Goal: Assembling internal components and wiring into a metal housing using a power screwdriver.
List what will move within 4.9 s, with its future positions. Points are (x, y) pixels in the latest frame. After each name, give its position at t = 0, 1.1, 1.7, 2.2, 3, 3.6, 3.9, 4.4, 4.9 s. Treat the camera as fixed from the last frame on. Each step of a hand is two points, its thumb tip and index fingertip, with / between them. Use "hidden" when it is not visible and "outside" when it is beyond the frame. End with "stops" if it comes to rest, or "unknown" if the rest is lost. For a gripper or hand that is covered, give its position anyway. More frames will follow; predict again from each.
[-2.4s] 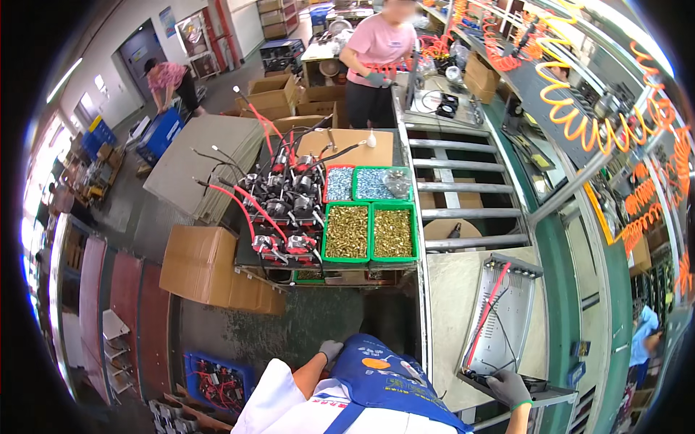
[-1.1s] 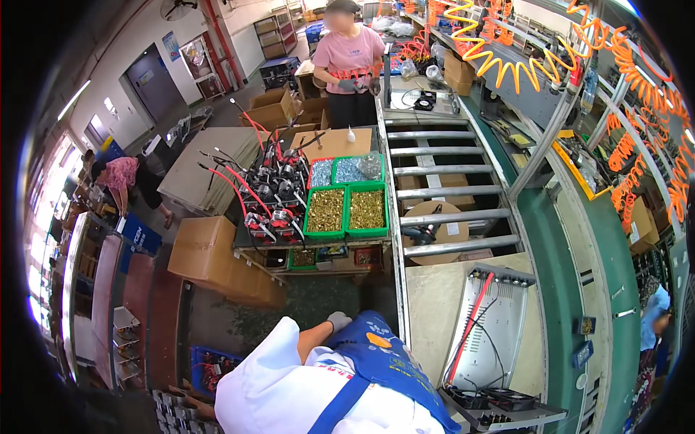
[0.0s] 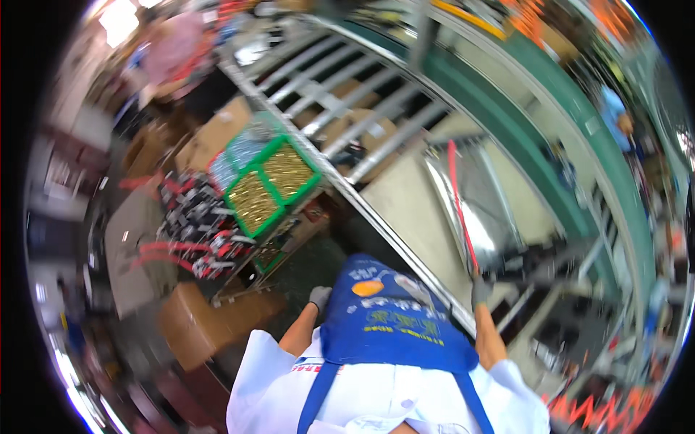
grey metal housing with fans and red hose: (480, 212) (499, 284) (499, 277) (503, 270) stops
left hand: (331, 288)/(332, 293) (446, 231)/(429, 232) (500, 278)/(499, 270) (498, 306)/(490, 308) (497, 286)/(498, 282) (522, 263)/(517, 260) (533, 256)/(529, 263) (517, 258)/(515, 255) (500, 293)/(496, 294)
right hand: (475, 269)/(480, 269) (515, 315)/(510, 323) (528, 255)/(531, 255) (569, 282)/(564, 277) (550, 300)/(546, 294) (550, 300)/(546, 295) (549, 301)/(545, 297) (548, 302)/(544, 297) (546, 291)/(549, 287)

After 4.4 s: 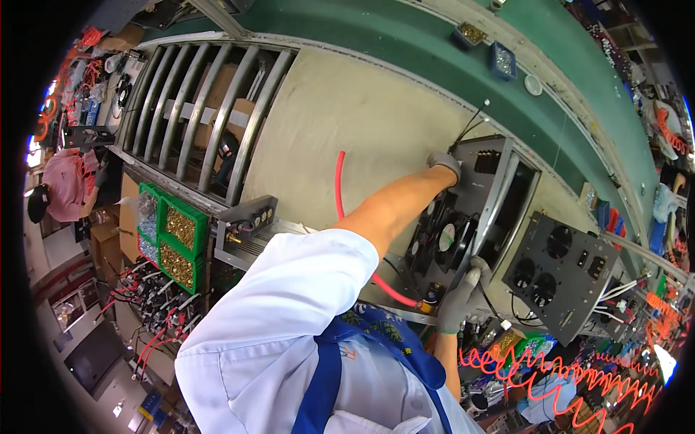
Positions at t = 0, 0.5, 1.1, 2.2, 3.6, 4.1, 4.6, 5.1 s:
grey metal housing with fans and red hose: (389, 278) (389, 278) (389, 278) (389, 278) (389, 278) (389, 278) (281, 248) (295, 243)
copper coil component with red and black leads: hidden hidden (190, 329) (190, 329) (193, 324) (196, 322) (205, 340) (225, 324)
left hand: (449, 174)/(447, 168) (419, 251)/(420, 248) (321, 278)/(309, 272) (230, 272)/(222, 258) (192, 329)/(188, 329) (196, 329)/(192, 330) (197, 348)/(200, 353) (214, 337)/(213, 338)
right hand: (477, 271)/(472, 262) (472, 256)/(479, 246) (480, 223)/(488, 209) (323, 282)/(326, 267) (373, 277)/(377, 272) (305, 268)/(312, 258) (277, 278)/(264, 261) (284, 248)/(289, 230)

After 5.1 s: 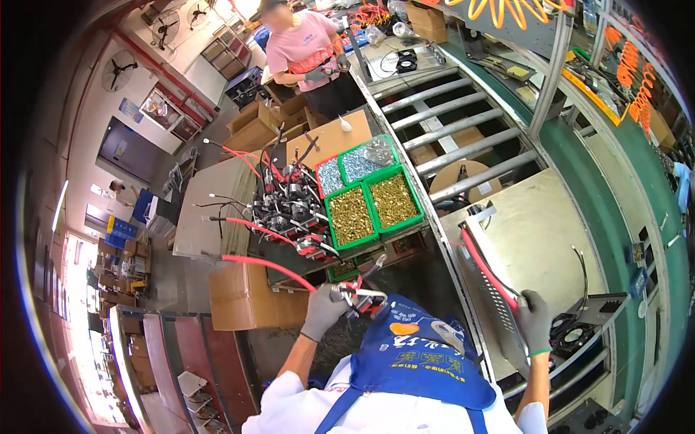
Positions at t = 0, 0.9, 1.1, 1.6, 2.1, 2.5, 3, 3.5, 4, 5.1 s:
grey metal housing with fans and red hose: (505, 304) (495, 315) (495, 315) (495, 315) (495, 315) (499, 324) (516, 322) (525, 358) (530, 352) (528, 336)
copper coil component with red and black leads: (362, 299) (525, 197) (518, 241) (505, 267) (513, 265) (548, 294) stops
left hand: (352, 298)/(342, 297) (531, 195)/(522, 182) (529, 234)/(521, 223) (534, 259)/(529, 256) (545, 267)/(547, 253) (488, 312)/(506, 303) (506, 310)/(519, 302) (520, 349)/(528, 340) (527, 351)/(536, 342) (363, 224)/(354, 216)
right hand: (519, 300)/(525, 292) (447, 372)/(451, 374) (432, 377)/(436, 382) (435, 363)/(435, 368) (448, 360)/(449, 365) (460, 362)/(461, 366) outside outside outside (452, 373)/(463, 370)

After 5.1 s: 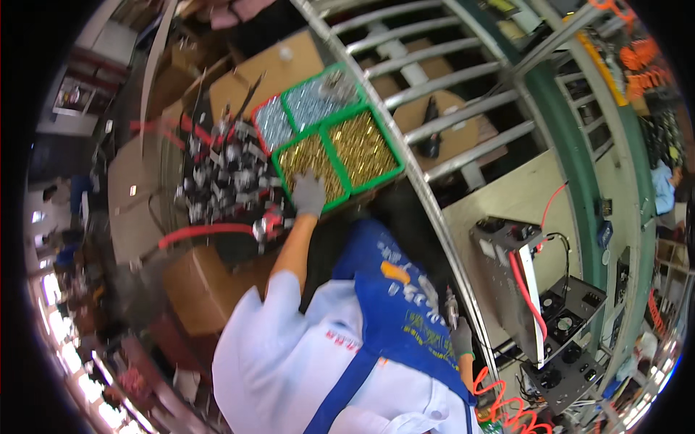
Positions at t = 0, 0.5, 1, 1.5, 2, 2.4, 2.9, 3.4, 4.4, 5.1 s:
grey metal housing with fans and red hose: (516, 293) (516, 293) (516, 293) (516, 293) (516, 293) (516, 293) (516, 293) (516, 293) (516, 293) (486, 295)
silver pneumatic screwdriver: (452, 311) (439, 272) (450, 280) (453, 288) (447, 295) (445, 298) (447, 305) (462, 317) (459, 316) (462, 310)
handful of brass screws: hidden hidden hidden hidden (306, 177) (307, 176) (331, 176) (471, 275) (464, 281) hidden
left hand: (323, 178)/(309, 168) (328, 179)/(319, 173) (312, 171)/(308, 168) (329, 182)/(320, 172) (295, 169)/(303, 164) (296, 169)/(306, 163) (332, 168)/(336, 164) (480, 267)/(478, 273) (472, 278)/(470, 279) (459, 185)/(457, 194)
right hand: (447, 328)/(456, 323) (437, 288)/(447, 282) (443, 298)/(453, 288) (445, 308)/(455, 299) (441, 312)/(451, 304) (439, 315)/(449, 307) (438, 321)/(449, 314) (449, 333)/(461, 325) (447, 325)/(445, 324) (454, 313)/(452, 316)

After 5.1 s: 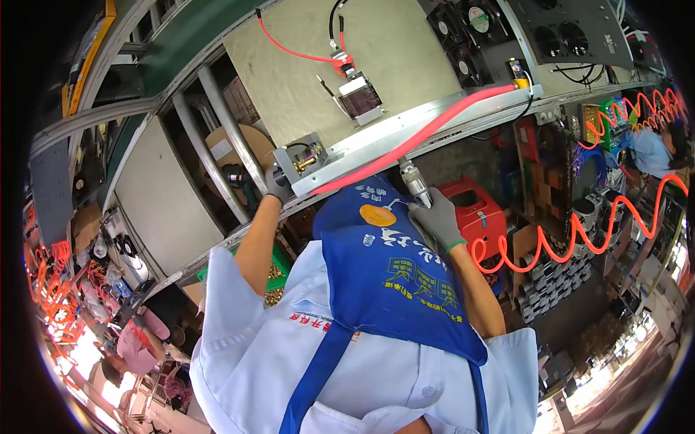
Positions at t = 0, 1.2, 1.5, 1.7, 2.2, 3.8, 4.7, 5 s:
copper coil component with red and black leads: (358, 98) (367, 98) (362, 100) (356, 104) (354, 107) (374, 119) stops
silver pneumatic screwdriver: (416, 186) (422, 199) (420, 199) (415, 199) (411, 199) (442, 227) (406, 204) (399, 201)
left hand: (283, 154)/(295, 151) (364, 104)/(365, 102) (357, 107)/(359, 105) (350, 109)/(354, 106) (348, 111)/(351, 109) (351, 127)/(342, 127) (372, 149)/(381, 152) (366, 153)/(376, 155)
right hand: (413, 205)/(423, 197) (411, 203)/(421, 198) (408, 205)/(416, 199) (405, 206)/(412, 200) (399, 203)/(409, 199) (437, 245)/(445, 237) (401, 224)/(413, 211) (395, 221)/(407, 210)

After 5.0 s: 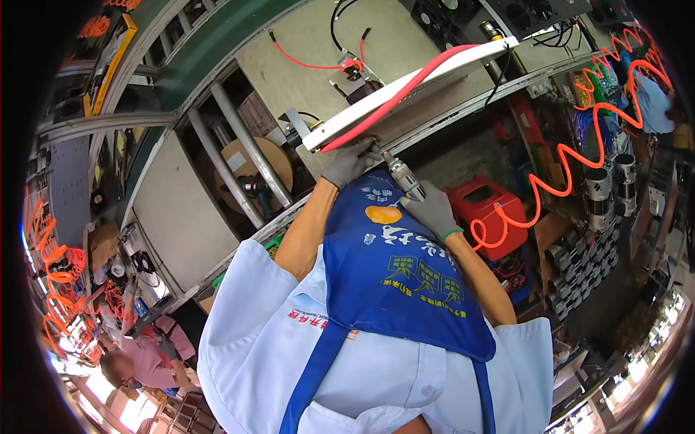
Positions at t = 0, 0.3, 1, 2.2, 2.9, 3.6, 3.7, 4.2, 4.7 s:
copper coil component with red and black leads: (361, 85) (361, 85) (361, 85) (345, 80) (346, 87) (366, 85) stops
silver pneumatic screwdriver: (406, 180) (401, 181) (394, 175) (403, 192) (398, 190) (392, 173) (397, 177) (409, 189) (402, 180)
handful of brass screws: (368, 150) (363, 153) hidden hidden hidden hidden hidden (368, 165) (363, 156)
left hand: (368, 139)/(378, 141) (367, 146)/(374, 144) (338, 150)/(345, 154) (365, 88)/(367, 102) (361, 91)/(355, 111) (318, 160)/(324, 164) (339, 154)/(345, 156) (366, 144)/(374, 150) (367, 141)/(372, 144)
right hand: (404, 200)/(416, 190) (398, 200)/(410, 191) (391, 193)/(403, 188) (392, 199)/(401, 193) (388, 198)/(398, 195) (387, 190)/(398, 184) (393, 195)/(404, 188) (412, 209)/(419, 197) (402, 199)/(409, 194)

